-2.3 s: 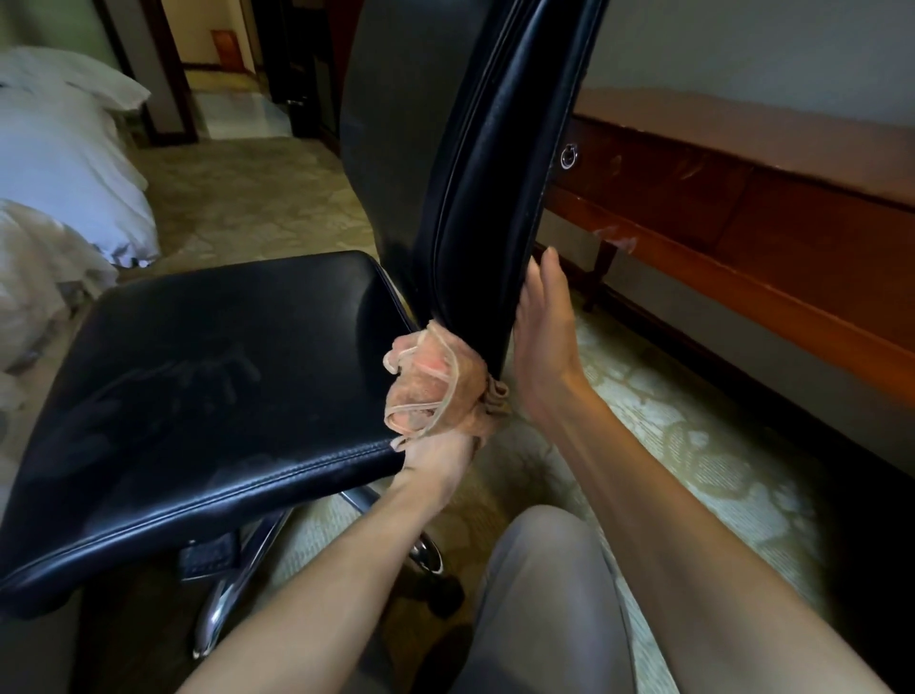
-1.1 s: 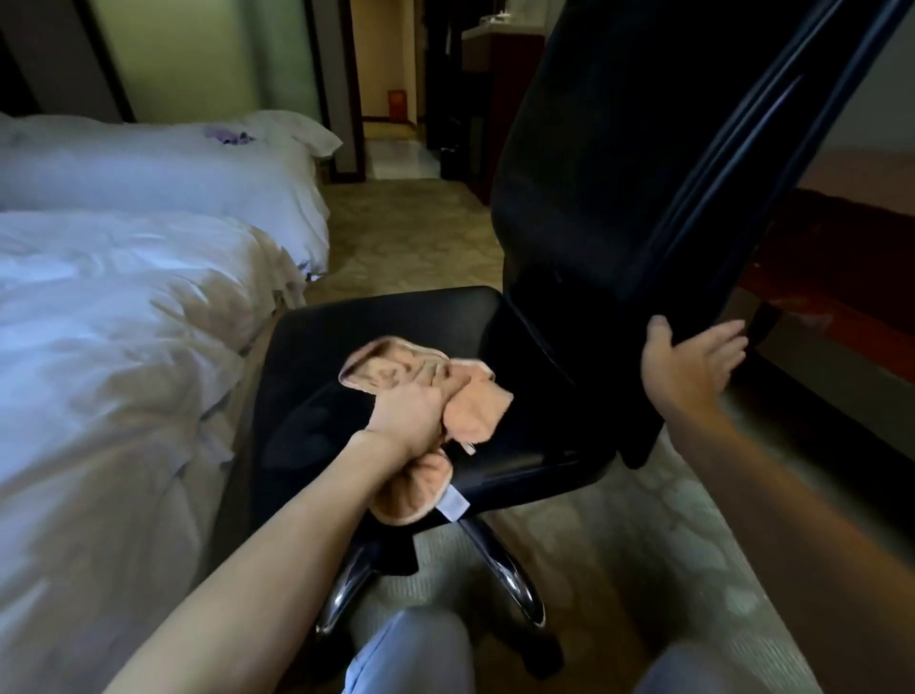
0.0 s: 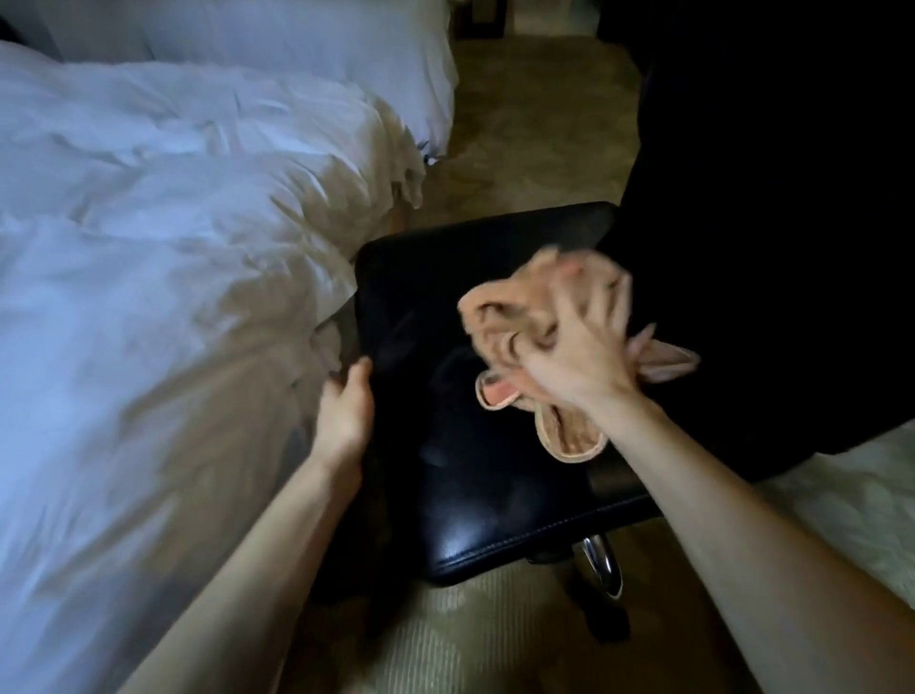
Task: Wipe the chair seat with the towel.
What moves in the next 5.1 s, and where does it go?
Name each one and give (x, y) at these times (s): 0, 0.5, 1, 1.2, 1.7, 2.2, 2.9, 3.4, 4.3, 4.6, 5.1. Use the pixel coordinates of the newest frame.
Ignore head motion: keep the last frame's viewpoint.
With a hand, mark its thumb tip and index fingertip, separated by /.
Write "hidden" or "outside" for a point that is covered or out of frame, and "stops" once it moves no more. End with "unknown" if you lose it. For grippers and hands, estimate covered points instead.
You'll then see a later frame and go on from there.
orange-brown towel: (550, 336) (488, 465) (484, 447) (554, 269) hidden outside outside (371, 74) outside outside outside
black leather office chair: (658, 329) (650, 272) (598, 192) (608, 98) hidden outside outside outside outside outside outside
left hand: (372, 355)/(381, 376) (347, 477)/(402, 494) (360, 485)/(368, 574) (346, 385)/(393, 406) outside outside outside outside outside outside outside
right hand: (529, 342)/(556, 278) (503, 459)/(501, 420) (475, 420)/(472, 410) (569, 254)/(559, 230) unknown

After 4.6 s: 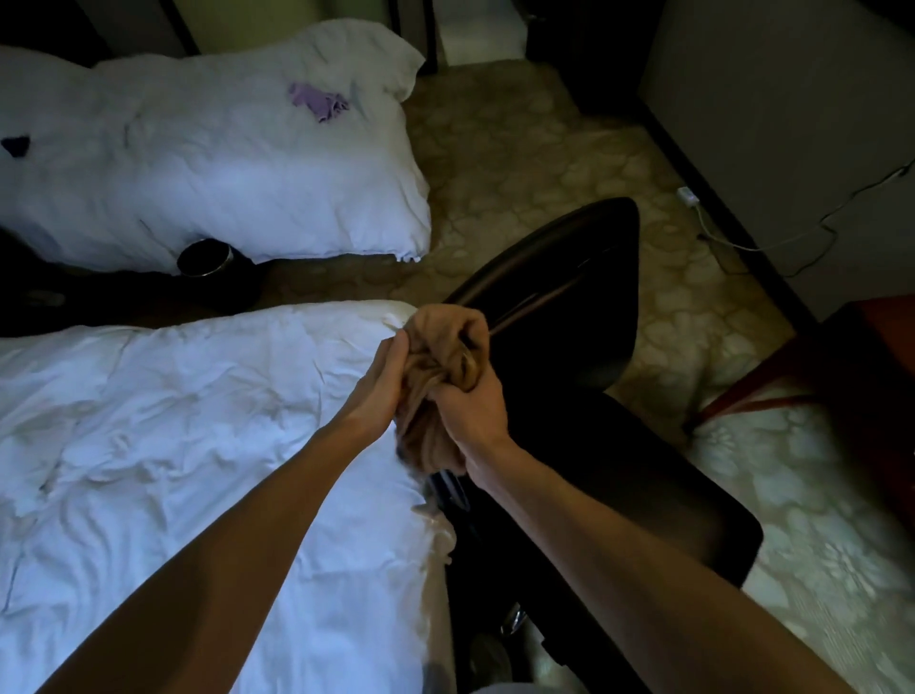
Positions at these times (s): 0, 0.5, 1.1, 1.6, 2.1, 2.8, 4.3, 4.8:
orange-brown towel: (440, 375) (441, 361) (499, 351) (474, 599) outside outside (466, 494) (527, 430)
black leather office chair: (558, 422) (554, 435) (534, 469) (534, 506) (553, 618) (576, 671) (553, 607) (555, 614)
left hand: (397, 328)/(412, 339) (392, 330)/(412, 342) (372, 385)/(406, 384) (425, 518)/(371, 466) outside/(396, 687) outside/(459, 581) (431, 591)/(380, 431) (441, 656)/(402, 477)
right hand: (427, 387)/(442, 347) (438, 377)/(446, 338) (505, 347)/(508, 331) (479, 614)/(470, 552) outside/(608, 664) outside (441, 525)/(459, 459) (505, 428)/(511, 413)

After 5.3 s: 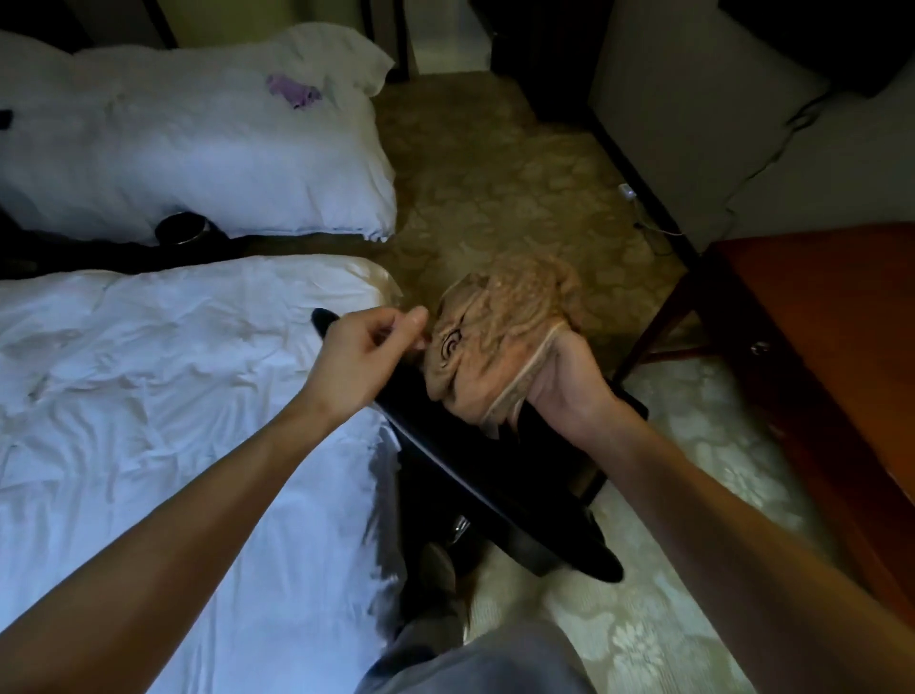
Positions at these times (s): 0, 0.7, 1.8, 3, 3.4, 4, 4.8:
orange-brown towel: (497, 341) (826, 585) (705, 580) outside outside outside outside
black leather office chair: (493, 465) (493, 465) (501, 480) (540, 683) outside (594, 666) (708, 609)
left hand: (429, 315)/(424, 345) (835, 626)/(832, 551) (509, 531)/(523, 468) outside outside outside outside/(839, 638)
right hand: (528, 327)/(499, 320) (860, 538)/(773, 506) (692, 498)/(678, 500) outside outside outside outside

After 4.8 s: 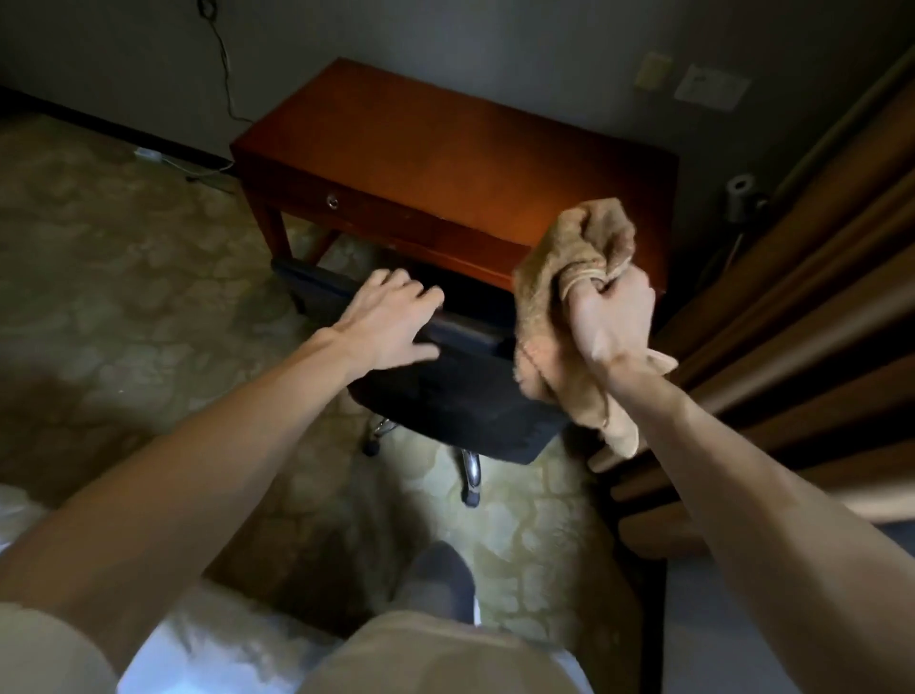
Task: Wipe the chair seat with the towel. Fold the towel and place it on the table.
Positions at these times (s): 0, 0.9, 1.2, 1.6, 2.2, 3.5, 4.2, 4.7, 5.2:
orange-brown towel: (569, 315) (90, 87) outside outside outside outside outside outside (291, 25)
black leather office chair: (443, 372) (406, 310) stops
left hand: (442, 348)/(433, 303) (42, 33)/(85, 67) outside outside outside outside outside outside outside
right hand: (583, 260)/(572, 272) (77, 25)/(107, 34) (12, 54)/(40, 26) outside outside outside outside outside (306, 32)/(305, 51)

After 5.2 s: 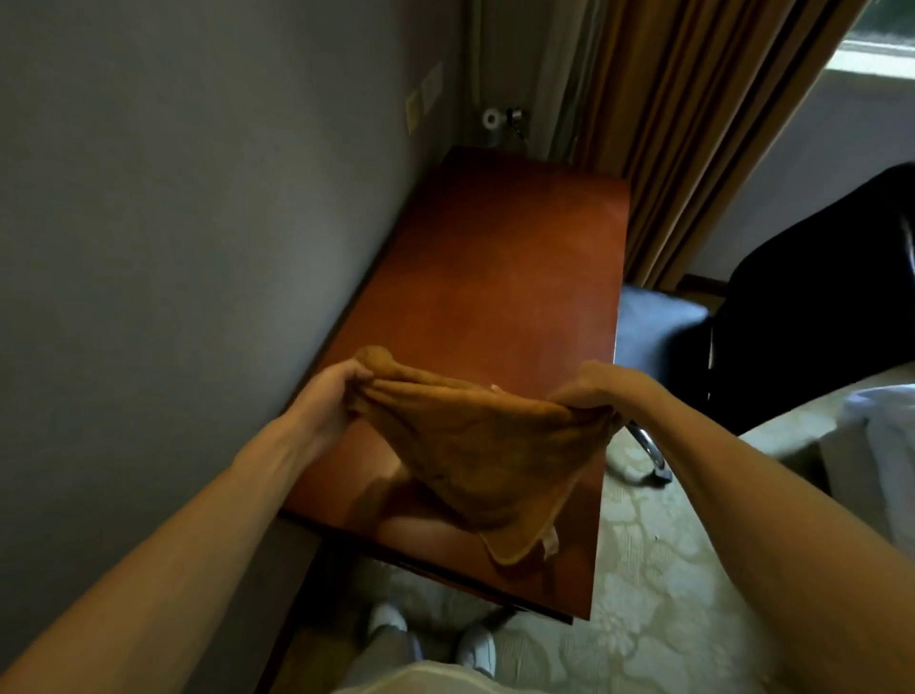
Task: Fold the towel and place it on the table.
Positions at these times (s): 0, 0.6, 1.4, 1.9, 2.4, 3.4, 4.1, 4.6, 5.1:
orange-brown towel: (489, 451) (455, 330) (433, 273) (440, 265) (436, 280) (426, 401) (446, 412) (450, 418) (387, 448)
left hand: (365, 378)/(378, 379) (372, 221)/(371, 237) (367, 188)/(359, 200) (355, 169)/(353, 153) (350, 193)/(345, 186) (317, 424)/(323, 413) (384, 349)/(361, 344) (382, 408)/(366, 413) (312, 440)/(288, 439)
right hand: (544, 403)/(564, 410) (577, 284)/(574, 290) (571, 179)/(556, 194) (522, 234)/(565, 232) (548, 243)/(541, 255) (514, 463)/(519, 455) (529, 407)/(544, 392) (514, 448)/(527, 458) (446, 490)/(463, 483)

